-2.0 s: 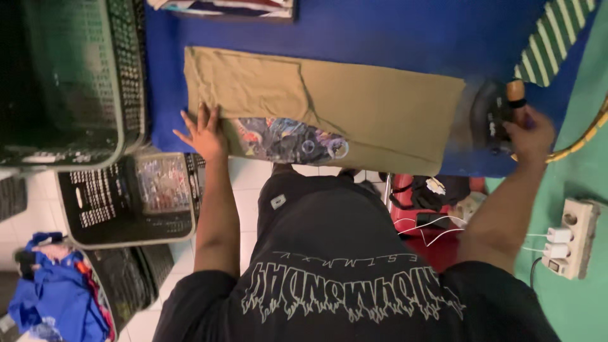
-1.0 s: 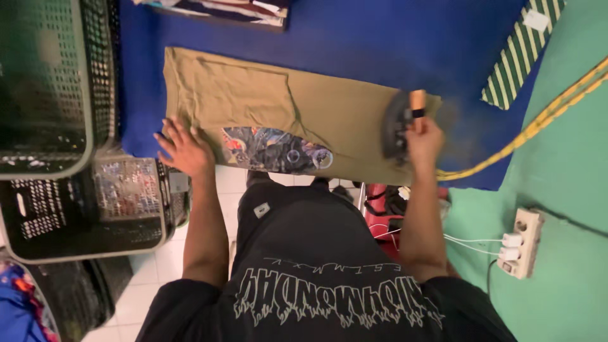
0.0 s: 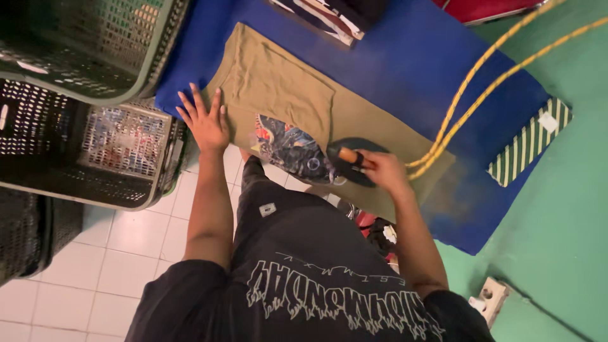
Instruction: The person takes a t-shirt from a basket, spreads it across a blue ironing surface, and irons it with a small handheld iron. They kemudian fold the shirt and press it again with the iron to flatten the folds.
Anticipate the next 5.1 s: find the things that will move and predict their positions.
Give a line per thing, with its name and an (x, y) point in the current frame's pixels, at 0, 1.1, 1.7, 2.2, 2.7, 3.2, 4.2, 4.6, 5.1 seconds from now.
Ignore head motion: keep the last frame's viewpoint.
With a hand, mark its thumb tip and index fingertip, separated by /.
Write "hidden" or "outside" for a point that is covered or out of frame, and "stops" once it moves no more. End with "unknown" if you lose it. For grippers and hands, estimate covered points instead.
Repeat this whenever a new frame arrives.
black iron with wooden handle: (359, 161) (261, 80) (247, 55) (349, 99) (416, 168) (425, 169) stops
olive t-shirt with graphic print: (323, 125) (323, 125) (323, 125) (323, 125) (323, 125) (323, 125) (323, 125) (323, 125) (300, 116)
left hand: (224, 109)/(219, 91) (198, 115)/(192, 98) (195, 113)/(191, 96) (185, 92)/(179, 72) (161, 97)/(150, 73) (170, 68)/(148, 48) (186, 76)/(164, 54) (145, 81)/(107, 79) (195, 122)/(195, 112)
right hand: (368, 169)/(363, 150) (272, 92)/(278, 66) (258, 61)/(267, 42) (356, 98)/(362, 98) (410, 170)/(421, 169) (402, 168)/(428, 165) (388, 184)/(406, 189) (400, 201)/(385, 184) (348, 194)/(350, 192)

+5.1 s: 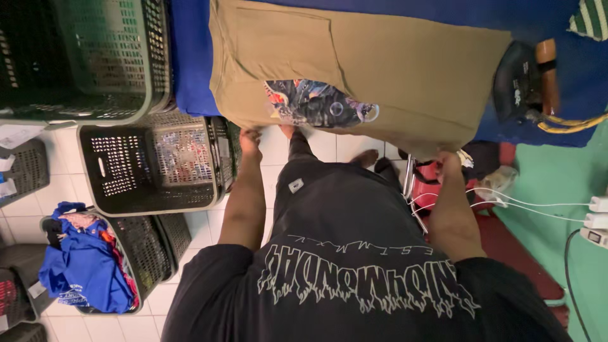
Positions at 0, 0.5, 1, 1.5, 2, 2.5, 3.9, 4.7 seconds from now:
olive t-shirt with graphic print: (351, 78) (363, 88) (366, 98) (362, 88) (364, 87) (360, 61) (353, 68) (367, 65)
left hand: (257, 125)/(254, 115) (274, 149)/(269, 149) (264, 156)/(245, 145) (258, 153)/(227, 141) (225, 128)/(217, 117) (209, 22)/(193, 9) (329, 73)/(325, 61) (341, 69)/(338, 54)
right hand: (434, 144)/(435, 140) (442, 153)/(447, 148) (457, 167)/(465, 157) (457, 166)/(450, 166) (489, 152)/(490, 146) (467, 69)/(484, 56) (462, 69)/(468, 55) (464, 73)/(475, 60)

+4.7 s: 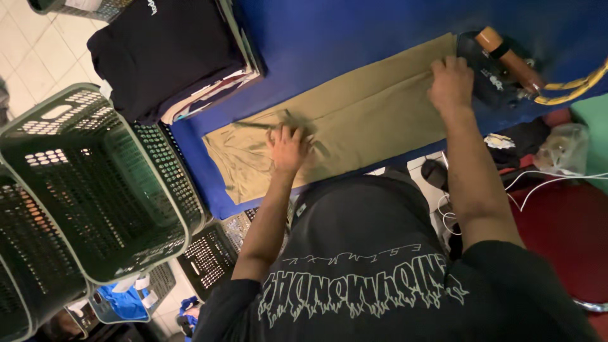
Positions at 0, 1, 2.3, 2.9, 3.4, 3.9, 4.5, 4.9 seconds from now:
olive t-shirt with graphic print: (337, 122) (333, 123) (332, 130) (324, 127) stops
left hand: (311, 139)/(303, 129) (296, 134)/(289, 133) (340, 172)/(347, 140) (336, 154)/(336, 132) (339, 154)/(341, 134) (344, 157)/(345, 134) (347, 151)/(341, 127) (306, 162)/(293, 148)
right hand: (435, 86)/(438, 71) (445, 80)/(444, 76) (417, 137)/(431, 140) (435, 131)/(445, 135) (441, 137)/(444, 134) (403, 129)/(401, 119) (424, 82)/(424, 78) (388, 112)/(391, 88)

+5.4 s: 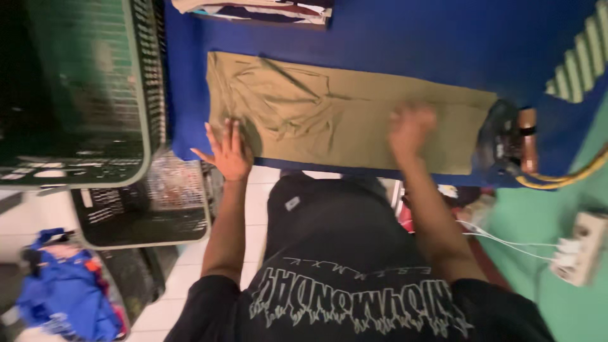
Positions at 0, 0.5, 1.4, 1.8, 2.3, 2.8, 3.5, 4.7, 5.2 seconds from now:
olive t-shirt with graphic print: (348, 118) (364, 107) (372, 115) (373, 113) (375, 117) (379, 120) (376, 120) (369, 137) (372, 135)
left hand: (243, 137)/(236, 121) (248, 80)/(246, 67) (274, 102)/(263, 96) (278, 105)/(267, 88) (282, 87)/(277, 80) (285, 103)/(285, 86) (293, 118)/(300, 90) (270, 149)/(269, 138) (263, 133)/(265, 125)
right hand: (394, 117)/(401, 106) (296, 126)/(300, 112) (311, 156)/(322, 143) (323, 153)/(324, 148) (336, 144)/(342, 144) (320, 160)/(329, 157) (333, 158)/(334, 147) (310, 166)/(314, 163) (331, 176)/(332, 170)

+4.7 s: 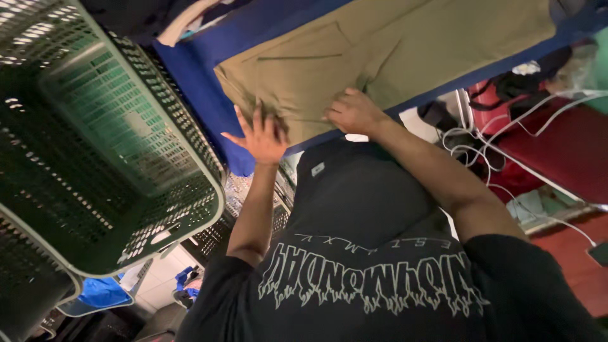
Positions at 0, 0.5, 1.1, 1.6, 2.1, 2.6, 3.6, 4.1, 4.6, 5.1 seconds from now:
olive t-shirt with graphic print: (378, 57) (381, 52) (376, 53) (380, 53) (379, 51) (328, 50) stops
left hand: (278, 124)/(272, 113) (263, 111)/(261, 103) (268, 116)/(264, 106) (261, 114)/(260, 105) (284, 86)/(272, 64) (283, 72)/(270, 55) (210, 125)/(195, 123) (228, 138)/(217, 147) (211, 130)/(185, 132) (224, 82)/(212, 77)
right hand: (326, 121)/(328, 116) (354, 120)/(352, 114) (344, 119)/(339, 115) (334, 117)/(332, 107) (332, 117)/(340, 111) (440, 19)/(445, 13) (402, 28)/outside (407, 19)/outside (421, 9)/outside outside

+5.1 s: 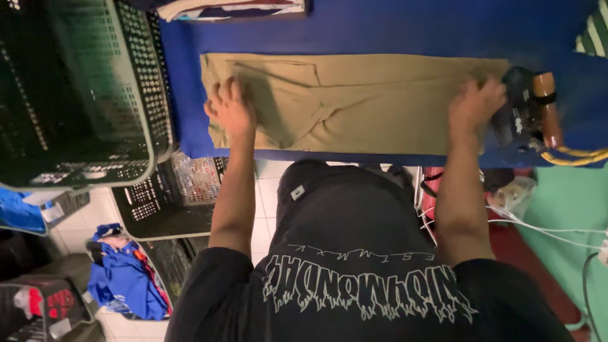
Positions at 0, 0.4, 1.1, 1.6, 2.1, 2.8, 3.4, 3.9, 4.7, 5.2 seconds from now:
left hand: (244, 91)/(234, 82) (242, 96)/(229, 79) (312, 108)/(316, 99) (315, 94)/(310, 92) (314, 126)/(312, 113) (307, 132)/(302, 117) (282, 125)/(279, 113) (260, 133)/(244, 118) (229, 138)/(223, 139) (241, 112)/(234, 112)
right hand: (463, 99)/(464, 87) (444, 102)/(444, 88) (458, 110)/(460, 91) (436, 102)/(438, 85) (425, 105)/(432, 84) (408, 110)/(416, 91) (337, 133)/(327, 122) (338, 137)/(332, 118) (404, 98)/(411, 81) (295, 88)/(297, 81)

